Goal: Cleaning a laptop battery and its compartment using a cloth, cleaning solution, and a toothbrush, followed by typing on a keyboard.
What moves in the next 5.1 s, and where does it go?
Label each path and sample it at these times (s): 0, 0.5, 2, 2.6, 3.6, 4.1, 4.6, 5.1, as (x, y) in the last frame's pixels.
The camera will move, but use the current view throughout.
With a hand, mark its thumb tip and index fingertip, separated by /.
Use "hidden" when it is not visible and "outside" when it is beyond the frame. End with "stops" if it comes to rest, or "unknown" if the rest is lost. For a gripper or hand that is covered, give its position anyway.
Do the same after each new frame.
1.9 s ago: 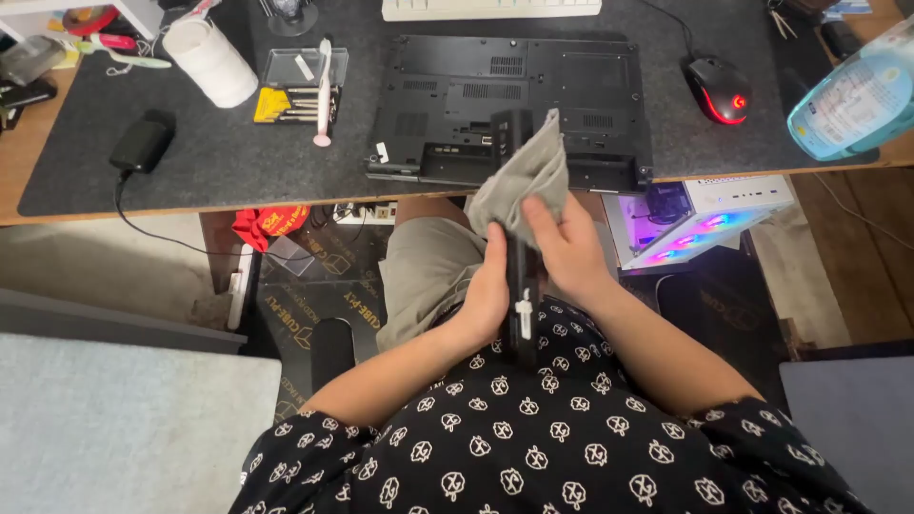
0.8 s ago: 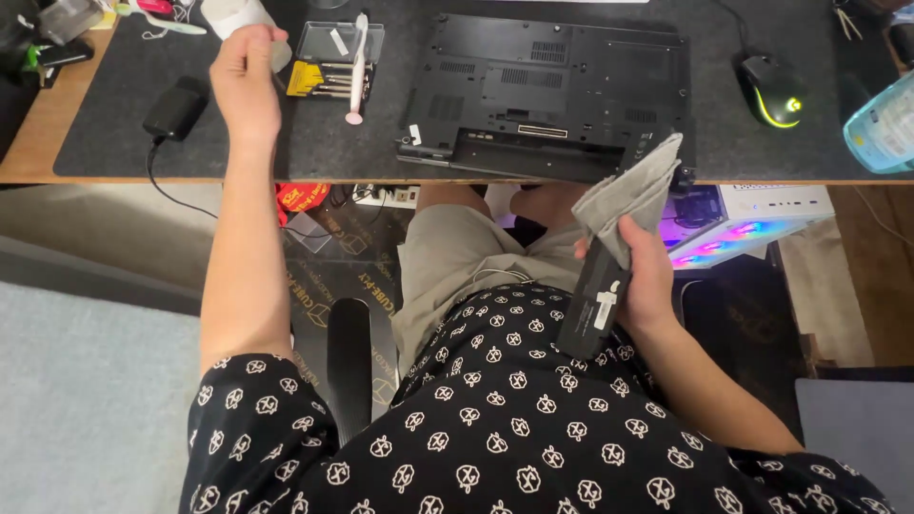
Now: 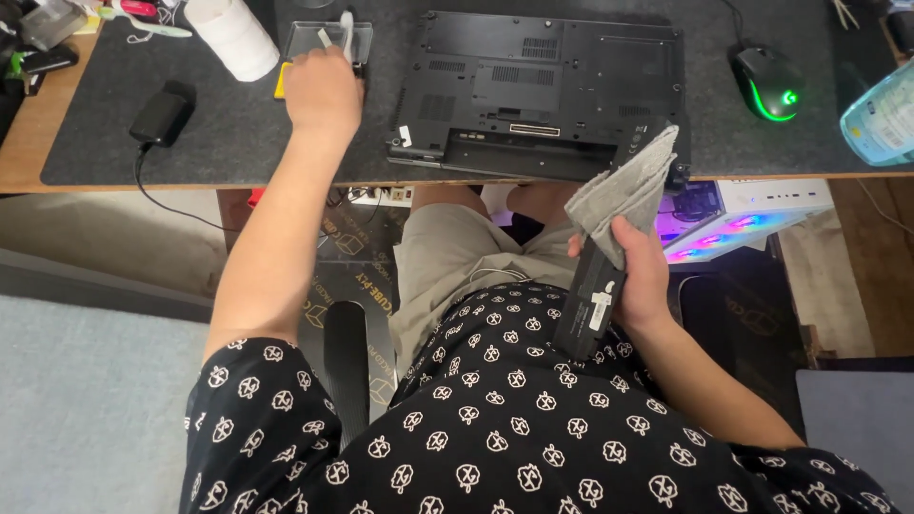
white and pink toothbrush: (347, 51) (343, 63) (377, 78) stops
left hand: (355, 80)/(333, 73) (342, 86)/(324, 72) (309, 62)/(326, 72) (305, 50)/(313, 54) (314, 73)/(330, 69) (355, 74)/(356, 79) (355, 79)/(357, 79) (269, 49)/(273, 56)
right hand: (617, 217)/(590, 216) (616, 218)/(585, 225) (612, 216)/(579, 232) (616, 217)/(584, 221) (611, 219)/(581, 219) (613, 219)/(586, 217) (614, 219)/(583, 219) (614, 216)/(580, 223)

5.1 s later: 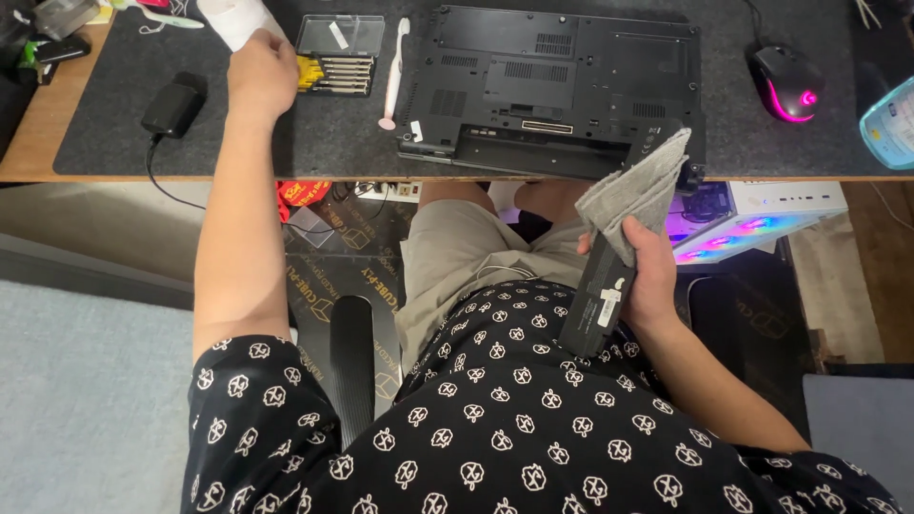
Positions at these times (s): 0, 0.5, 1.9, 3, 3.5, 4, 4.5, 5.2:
long black laptop battery: (618, 243) (617, 242) (614, 247) (596, 234) (534, 214) (556, 233) (590, 217) (555, 251)
grey cleaning cloth: (634, 193) (633, 193) (634, 196) (597, 187) (561, 208) (556, 109) (684, 40) (560, 162)
left hand: (283, 43)/(286, 50) (289, 45)/(296, 53) (282, 50)/(285, 51) (504, 154)/(503, 133) (513, 133)/(550, 100) (519, 161)/(574, 138) (587, 189)/(617, 181) (524, 205)/(540, 220)
right hand: (628, 218)/(593, 224) (628, 218)/(591, 228) (627, 220)/(596, 225) (596, 206)/(591, 196) (542, 239)/(563, 212) (555, 140)/(586, 51) outside (625, 180)/(589, 133)

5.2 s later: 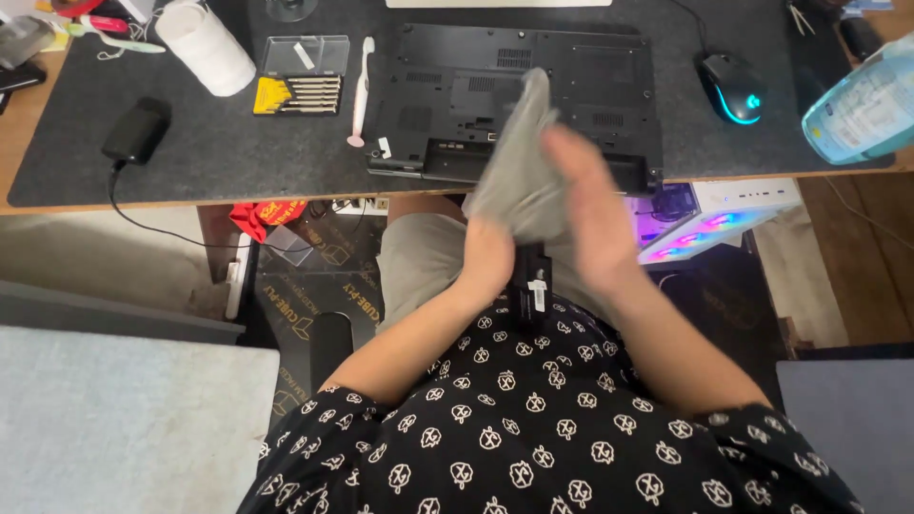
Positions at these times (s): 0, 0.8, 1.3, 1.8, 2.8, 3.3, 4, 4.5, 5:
long black laptop battery: (527, 257) (516, 226) (553, 248) (542, 225) (500, 141) (494, 129) (482, 133) (493, 25) (517, 49)
grey cleaning cloth: (520, 171) (509, 201) (561, 110) (554, 149) (528, 171) (536, 171) (505, 142) (554, 53) (558, 67)
left hand: (494, 214)/(511, 227) (511, 194)/(526, 194) (531, 189)/(542, 231) (526, 181)/(561, 181) (522, 122)/(527, 87) (430, 28)/(470, 57) (364, 93)/(422, 106) outside/(410, 6) (457, 46)/(408, 88)
right hand: (581, 186)/(546, 143) (529, 218)/(555, 188) (591, 84)/(606, 88) (561, 145)/(553, 150) (510, 194)/(516, 172) (524, 184)/(517, 167) (493, 192)/(524, 108) (572, 95)/(560, 52) (601, 78)/(566, 56)

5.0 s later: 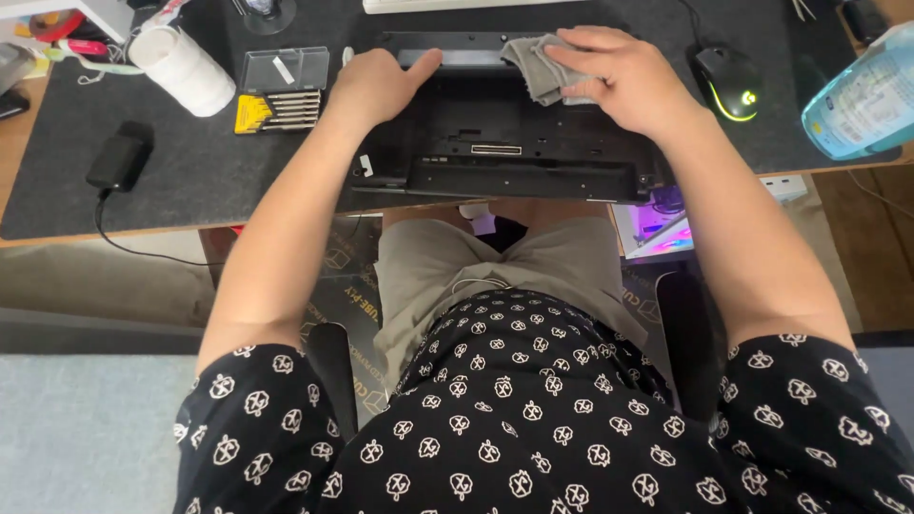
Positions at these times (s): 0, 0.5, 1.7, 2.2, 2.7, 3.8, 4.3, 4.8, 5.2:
grey cleaning cloth: (546, 67) hidden (690, 88) (670, 62) (669, 81) (198, 178) stops
black laptop: (504, 114) (504, 114) (504, 82) (503, 76) (496, 85) stops
blue spray bottle: (861, 103) (861, 103) (861, 103) (861, 103) (861, 103) (861, 103) (861, 103) (695, 188) (556, 259)
left hand: (439, 51)/(393, 95) (427, 133)/(397, 138) (433, 157)/(405, 107) (433, 150)/(404, 104) (487, 189)/(463, 141) (382, 193)/(364, 178) stops

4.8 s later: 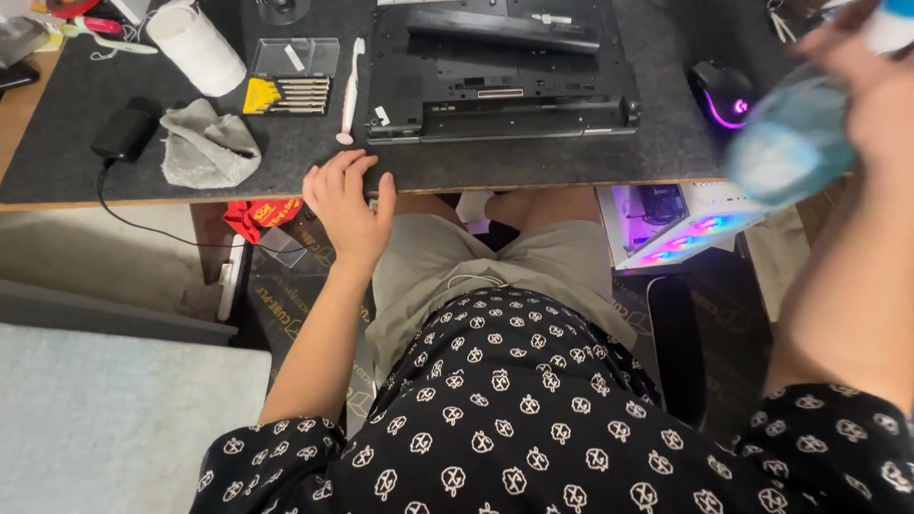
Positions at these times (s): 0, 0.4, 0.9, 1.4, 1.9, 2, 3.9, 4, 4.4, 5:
white and pink toothbrush: (351, 91) (351, 91) (351, 91) (351, 91) (351, 91) (351, 91) (336, 63) (398, 73) (635, 136) (578, 165)
blue spray bottle: (690, 174) (556, 230) (536, 212) (638, 213) (624, 210) (603, 205) (852, 116) stops
left hand: (390, 173)/(375, 162) (392, 178)/(376, 164) (393, 179)/(376, 165) (389, 178)/(378, 164) (387, 180)/(378, 165) (387, 179)/(378, 165) (382, 145)/(398, 153) (447, 175)/(460, 177) (559, 242)/(569, 226) (426, 137)/(386, 99)

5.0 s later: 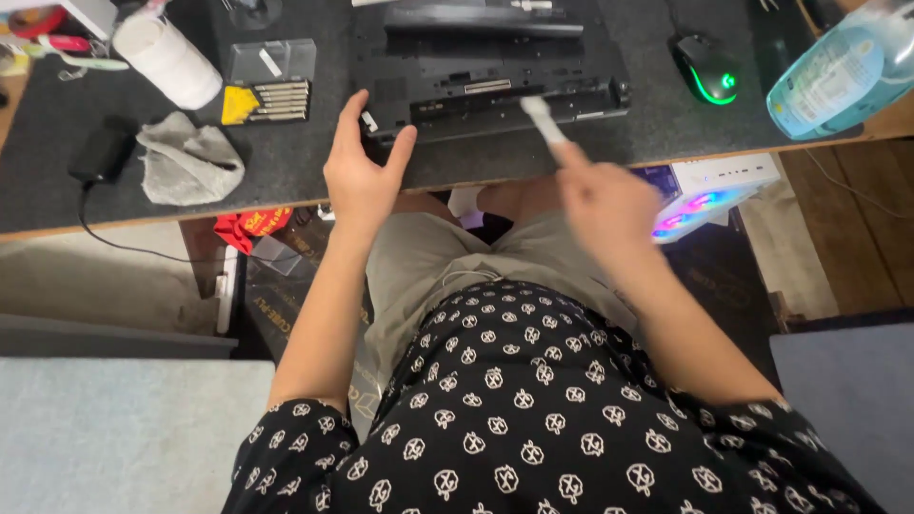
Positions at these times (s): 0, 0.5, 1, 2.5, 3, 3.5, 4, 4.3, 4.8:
white and pink toothbrush: (564, 150) (561, 156) (611, 149) (556, 134) (621, 118) (593, 125) (638, 134) (602, 107) (641, 90)
left hand: (407, 133)/(364, 96) (404, 146)/(371, 115) (401, 153)/(377, 128) (410, 167)/(396, 133) stops
right hand: (575, 177)/(562, 144) (572, 178)/(557, 159) (612, 171)/(608, 152) (564, 158)/(564, 137) (615, 153)/(620, 125) (606, 156)/(603, 124) (650, 155)/(649, 131) (631, 106)/(611, 99) (670, 89)/(650, 81)

